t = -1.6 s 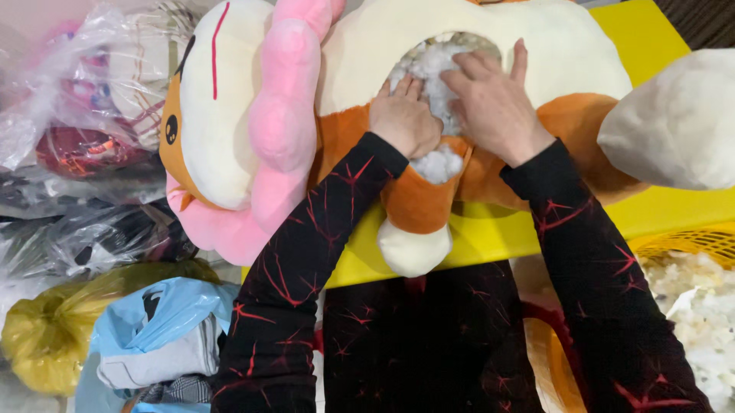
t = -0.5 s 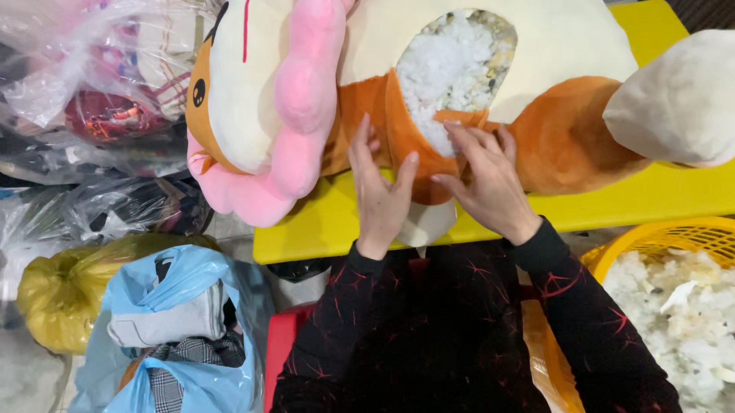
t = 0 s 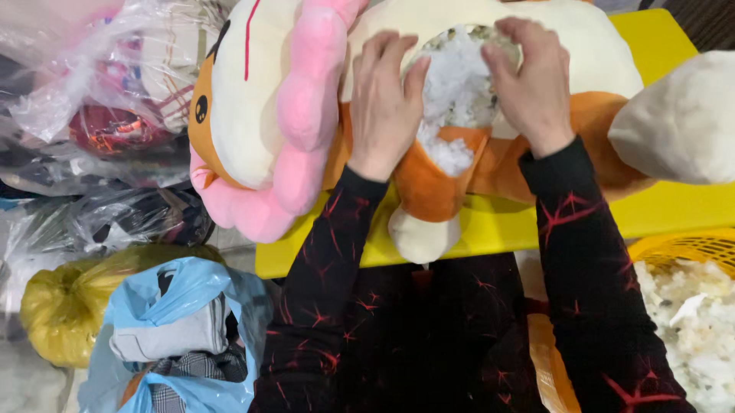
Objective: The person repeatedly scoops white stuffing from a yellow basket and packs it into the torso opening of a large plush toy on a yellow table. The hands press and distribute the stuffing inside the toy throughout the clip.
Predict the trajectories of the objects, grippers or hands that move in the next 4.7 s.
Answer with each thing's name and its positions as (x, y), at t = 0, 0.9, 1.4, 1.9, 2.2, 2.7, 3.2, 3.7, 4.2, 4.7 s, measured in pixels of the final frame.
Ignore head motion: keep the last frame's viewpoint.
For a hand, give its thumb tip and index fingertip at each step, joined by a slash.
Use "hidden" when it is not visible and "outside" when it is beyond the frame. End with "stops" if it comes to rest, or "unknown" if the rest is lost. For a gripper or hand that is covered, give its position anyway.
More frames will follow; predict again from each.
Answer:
large plush lion with pink mane: (419, 98) (436, 139) (431, 136) (437, 145) (435, 141) (425, 146) (431, 141) (429, 132) (412, 111) (377, 106)
left hand: (420, 66)/(411, 46) (459, 1)/outside outside (436, 40)/(433, 19) (443, 48)/outside (448, 59)/(425, 5) (446, 34)/(433, 16) (452, 28)/outside (485, 138)/(467, 110) outside
right hand: (493, 54)/(502, 32) outside (444, 67)/outside (475, 48)/outside (501, 24)/outside (497, 41)/outside (464, 38)/(479, 18) (513, 38)/outside (575, 261)/(560, 214) outside

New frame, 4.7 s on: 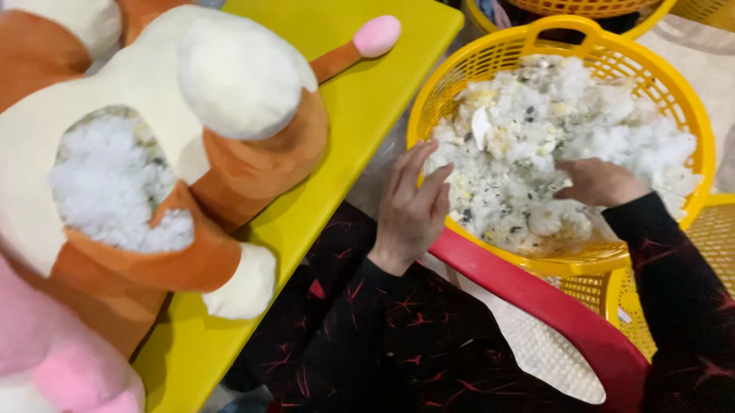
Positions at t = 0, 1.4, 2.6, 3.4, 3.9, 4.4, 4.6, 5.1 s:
large plush lion with pink mane: (103, 195) (103, 195) (103, 195) (147, 165) (160, 155) (122, 166) (128, 154) (159, 163)
small white stuffing tuft: hidden (535, 158) (408, 188) (128, 157) hidden hidden hidden hidden
left hand: (447, 185)/(449, 163) (512, 166)/(508, 146) (391, 198)/(391, 171) (153, 192)/(145, 179) (127, 178)/(106, 178) (0, 232)/outside (10, 215)/outside (64, 180)/outside
right hand: (556, 198)/(559, 168) (543, 166)/(546, 143) (429, 183)/(407, 173) (151, 170)/(168, 154) (171, 122)/(185, 114) (71, 155)/(35, 147) (67, 192)/(11, 161) (120, 161)/(110, 141)

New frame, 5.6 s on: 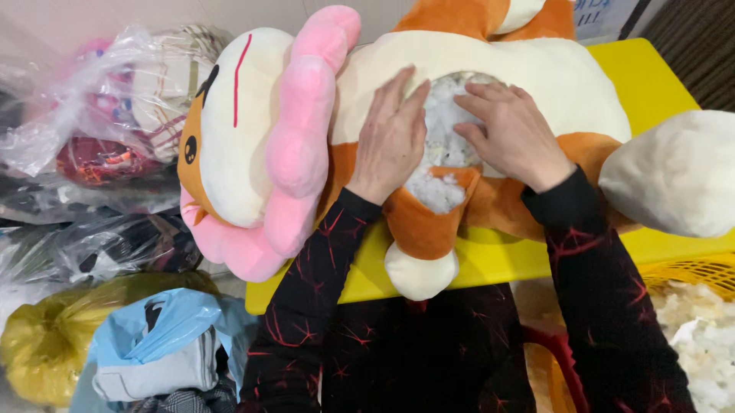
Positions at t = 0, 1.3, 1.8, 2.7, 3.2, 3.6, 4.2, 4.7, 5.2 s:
large plush lion with pink mane: (413, 132) (430, 133) (422, 122) (409, 129) (398, 123) (406, 107) (409, 113) stops
left hand: (423, 119)/(426, 82) (424, 129)/(436, 102) (478, 93)/(475, 80) (457, 122)/(443, 98) (409, 124)/(390, 75) (401, 121)/(381, 72) (427, 121)/(427, 118) (414, 119)/(405, 112) (419, 119)/(413, 110)
right hand: (464, 128)/(465, 104) (522, 85)/(526, 50) (502, 82)/(530, 41) (496, 80)/(505, 42) (409, 120)/(426, 75) (470, 94)/(498, 64) (449, 118)/(455, 114) (493, 117)/(497, 112) (458, 119)/(466, 109)

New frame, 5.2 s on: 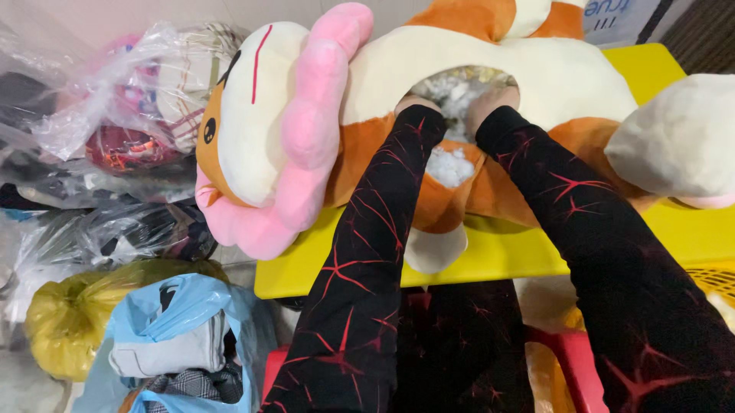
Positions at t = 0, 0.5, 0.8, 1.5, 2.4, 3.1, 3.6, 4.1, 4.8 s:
large plush lion with pink mane: (425, 120) (421, 122) (407, 119) (387, 128) (416, 145) (424, 162) (418, 171) (419, 153) (382, 141)
left hand: (431, 126)/(426, 117) (449, 117)/(460, 106) (468, 178)/(468, 150) (536, 195)/(578, 151) (450, 97)/(414, 49) (405, 35)/(401, 27) (414, 59)/(399, 73) (441, 85)/(425, 40) (682, 382)/(720, 378)
right hand: (469, 126)/(477, 117) (489, 128)/(477, 115) (528, 198)/(522, 178) (577, 275)/(585, 266) (436, 28)/(448, 3) (441, 69)/(456, 34) (445, 73)/(458, 38) (479, 82)/(500, 52) (700, 370)/(706, 344)

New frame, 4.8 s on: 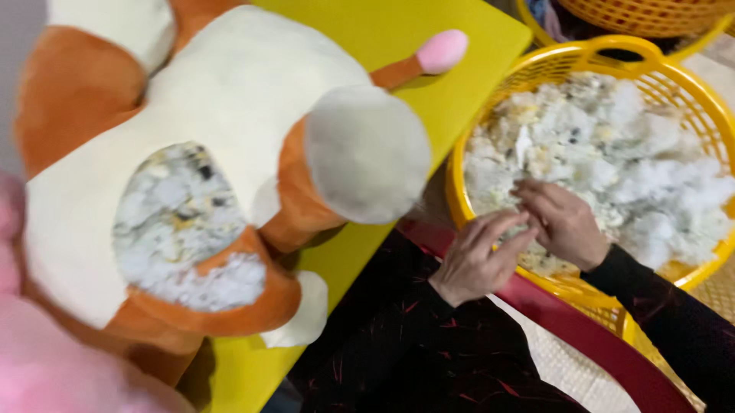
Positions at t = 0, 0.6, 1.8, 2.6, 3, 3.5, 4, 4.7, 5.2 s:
large plush lion with pink mane: (178, 218) (178, 218) (178, 218) (181, 193) (161, 212) (148, 214) (134, 228) stops
handful of speckled stuffing: hidden (541, 224) (438, 286) (147, 223) (128, 244) (143, 221) (132, 215) stops
left hand: (516, 248)/(531, 231) (525, 234)/(526, 211) (450, 293)/(427, 243) (119, 247)/(122, 234) (136, 287)/(118, 244) (157, 253)/(137, 208) (425, 274)/(437, 265) (545, 233)/(557, 213) (360, 164)/(194, 131)
right hand: (524, 214)/(515, 192) (540, 216)/(543, 198) (455, 287)/(442, 240) (159, 199)/(157, 193) (177, 247)/(138, 221) (175, 240)/(157, 211) (513, 213)/(508, 191) (507, 225)/(501, 220) (439, 196)/(435, 147)

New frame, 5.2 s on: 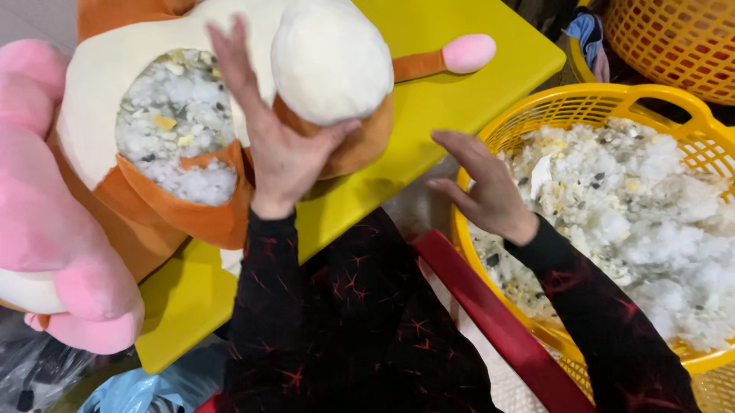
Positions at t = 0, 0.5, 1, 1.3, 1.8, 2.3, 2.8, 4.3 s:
large plush lion with pink mane: (172, 143) (169, 154) (174, 155) (179, 153) (168, 156) (172, 148) (166, 147) (223, 139)
left hand: (357, 114)/(230, 38) (365, 91)/outside (336, 104)/(324, 84) (370, 110)/(315, 61) (350, 81)/(339, 62) (375, 128)/(279, 55) (365, 100)/(285, 55) (585, 296)/(580, 232)
right hand: (436, 186)/(440, 137) (370, 75)/(382, 43) (339, 99)/(352, 39) (360, 57)/(362, 39) (374, 92)/outside outside (374, 102)/(376, 52) (577, 252)/(588, 228)

